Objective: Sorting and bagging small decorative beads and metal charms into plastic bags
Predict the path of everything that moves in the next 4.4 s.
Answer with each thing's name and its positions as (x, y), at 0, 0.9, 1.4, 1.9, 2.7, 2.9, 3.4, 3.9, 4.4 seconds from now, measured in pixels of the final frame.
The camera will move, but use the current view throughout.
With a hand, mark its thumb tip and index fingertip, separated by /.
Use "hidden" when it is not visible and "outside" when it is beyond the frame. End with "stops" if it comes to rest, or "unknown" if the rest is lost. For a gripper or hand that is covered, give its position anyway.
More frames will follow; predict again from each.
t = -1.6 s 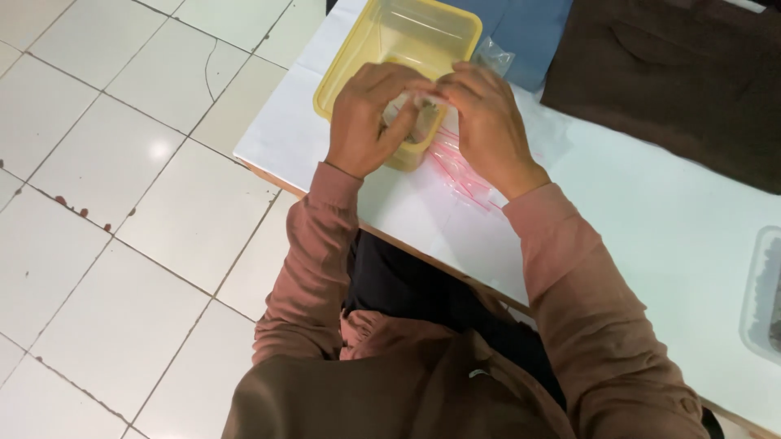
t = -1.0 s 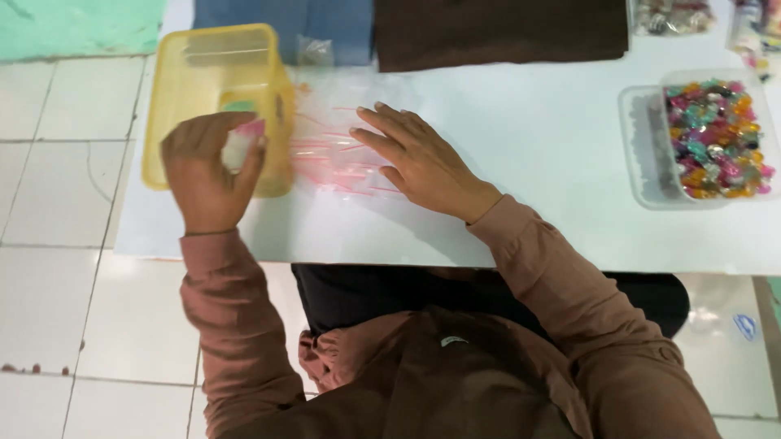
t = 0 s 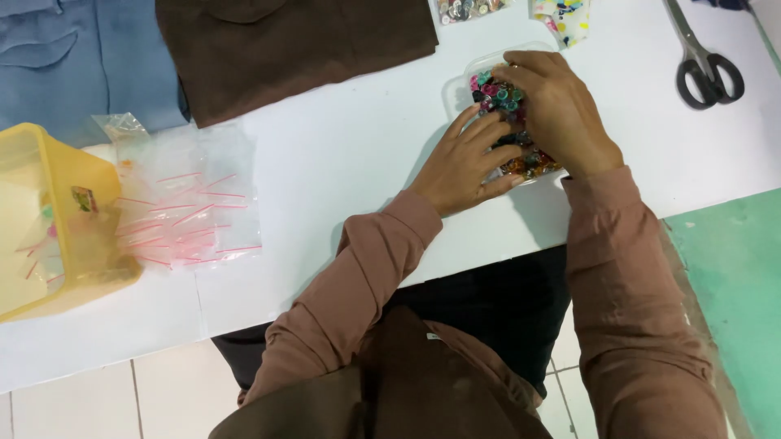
left hand: (520, 176)/(520, 153) (497, 128)/(513, 105) (512, 111)/(524, 121) (529, 107)/(539, 99) (485, 129)/(495, 148) (492, 131)/(503, 155) (502, 133)/(503, 151) (530, 138)/(531, 136) (529, 117)/(544, 99)
right hand: (534, 99)/(499, 69) (557, 142)/(529, 133) (538, 152)/(512, 138) (540, 143)/(529, 123) (546, 148)/(528, 136) (554, 151)/(531, 140) (541, 150)/(529, 136) (547, 123)/(543, 112) (578, 103)/(558, 89)

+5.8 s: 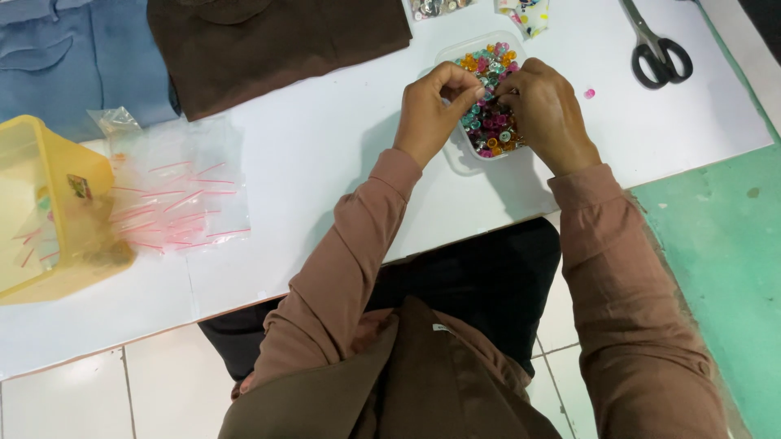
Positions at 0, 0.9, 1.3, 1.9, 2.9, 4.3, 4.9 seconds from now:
left hand: (481, 92)/(476, 93) (454, 80)/(470, 88) (456, 80)/(472, 89) (489, 82)/(496, 73) (361, 116)/(363, 112) (347, 132)/(349, 128) (331, 147)/(313, 101)
right hand: (506, 95)/(501, 94) (513, 86)/(513, 90) (537, 58)/(532, 64) (503, 108)/(494, 96) (508, 96)/(506, 92) (394, 122)/(389, 113) (344, 134)/(321, 112)

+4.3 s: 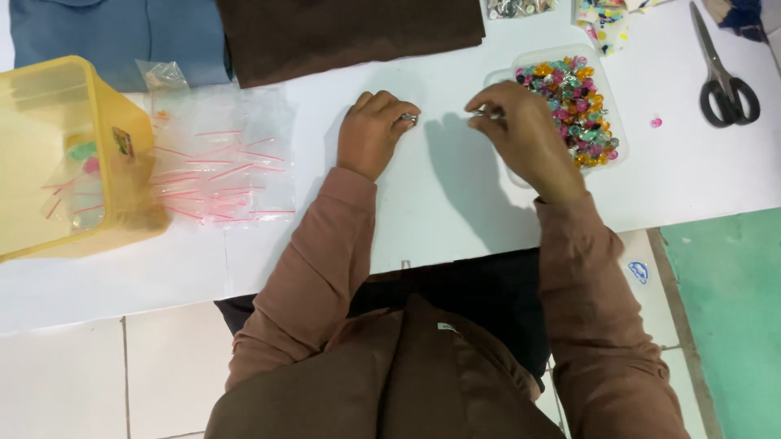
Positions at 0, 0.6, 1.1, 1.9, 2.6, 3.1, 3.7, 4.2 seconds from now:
bunch of silver buttons: hidden (392, 109) (384, 116) (392, 125) (396, 139) (395, 147) (401, 143) (402, 142)
left hand: (409, 121)/(414, 117) (393, 135)/(387, 84) (392, 129)/(395, 91) (389, 129)/(388, 125) (388, 155)/(380, 116) stops
right hand: (471, 118)/(467, 109) (411, 123)/(393, 97) (408, 116)/(393, 104) (400, 133)/(398, 128) (410, 138)/(389, 117) (398, 143)/(392, 139) (407, 132)/(398, 129) (408, 150)/(393, 127)

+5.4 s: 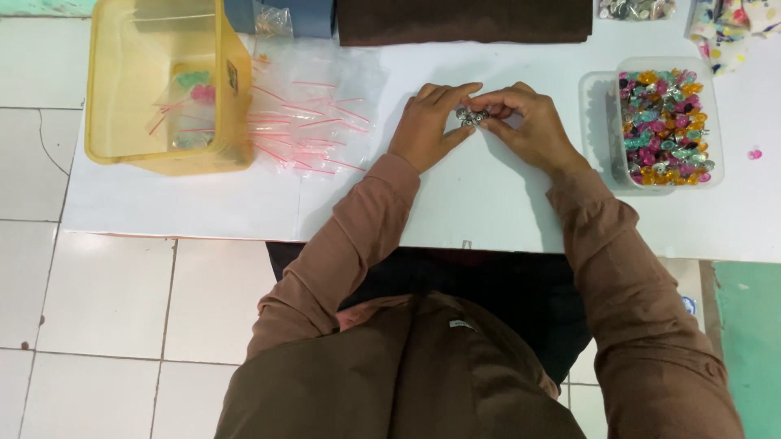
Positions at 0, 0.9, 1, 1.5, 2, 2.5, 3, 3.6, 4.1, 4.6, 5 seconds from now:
left hand: (472, 130)/(478, 89) (463, 112)/(476, 61) (464, 113)/(475, 62) (464, 123)/(476, 73) (473, 114)/(485, 73) (514, 102)/(521, 78) (632, 85)/(641, 103) (656, 95)/(659, 98) (518, 76)/(515, 75) (453, 96)/(459, 92) (462, 129)/(466, 87)
right hand: (481, 124)/(472, 101) (475, 105)/(469, 80) (476, 106)/(470, 80) (478, 104)/(472, 87) (482, 98)/(481, 92) (653, 94)/(653, 75) (684, 121)/(683, 111) (668, 124)/(673, 111) (706, 95)/(702, 89) (499, 88)/(493, 90) (473, 121)/(473, 93)

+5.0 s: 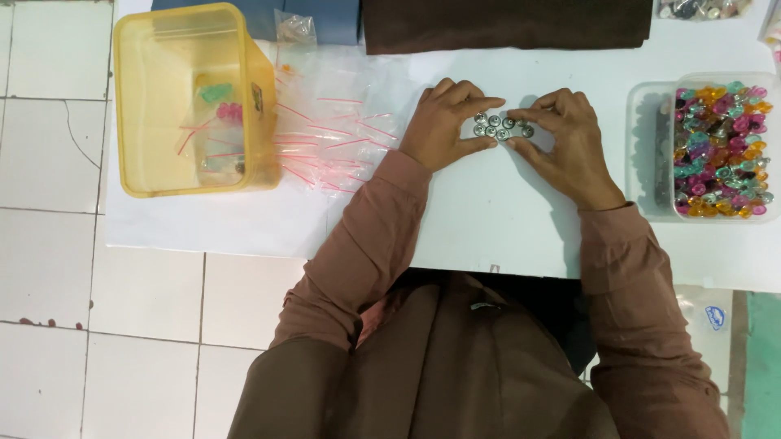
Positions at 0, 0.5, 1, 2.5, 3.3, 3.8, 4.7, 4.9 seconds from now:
bunch of silver buttons: (502, 127) (486, 135) (502, 131) stops
small clear zip bag with red seal: hidden hidden hidden (478, 85) (474, 103) (471, 98) (474, 92) (478, 95)
left hand: (495, 144)/(503, 102) (481, 149)/(479, 101) (386, 118)/(358, 67) (481, 88)/(485, 80) (485, 103)/(492, 78) (488, 102)/(488, 77) (501, 105)/(489, 67) (506, 110)/(495, 70)
right hand: (508, 139)/(510, 111) (507, 134)/(508, 110) (389, 103)/(384, 69) (498, 101)/(511, 76) (475, 123)/(479, 118) (492, 108)/(490, 94) (523, 106)/(516, 101) (537, 85)/(530, 83)

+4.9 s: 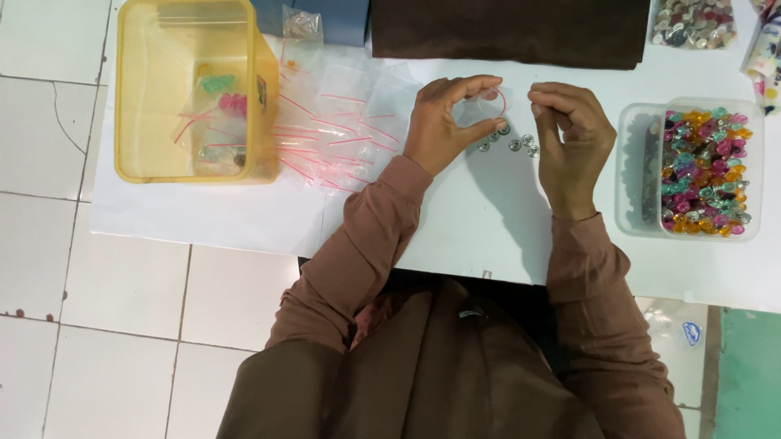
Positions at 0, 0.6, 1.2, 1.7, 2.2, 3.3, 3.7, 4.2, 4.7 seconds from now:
bunch of silver buttons: (506, 139) (506, 139) (506, 139) (506, 139) (506, 139) (506, 139) (506, 139) (532, 140) (526, 143)
small clear zip bag with red seal: (480, 106) (476, 104) (470, 84) (476, 90) (489, 117) (480, 103) (485, 113) (483, 105) (483, 107)
left hand: (506, 123)/(498, 83) (504, 118)/(493, 77) (492, 98)/(481, 64) (497, 104)/(487, 70) (512, 133)/(509, 93) (504, 118)/(496, 78) (509, 129)/(506, 89) (509, 120)/(501, 80) (507, 122)/(502, 84)
right hand: (539, 100)/(532, 97) (527, 104)/(521, 87) (497, 144)/(486, 134) (509, 133)/(501, 129) (527, 105)/(526, 107) (526, 129)/(520, 118) (512, 110)/(515, 94) (532, 155)/(517, 134) (536, 140)/(525, 134)

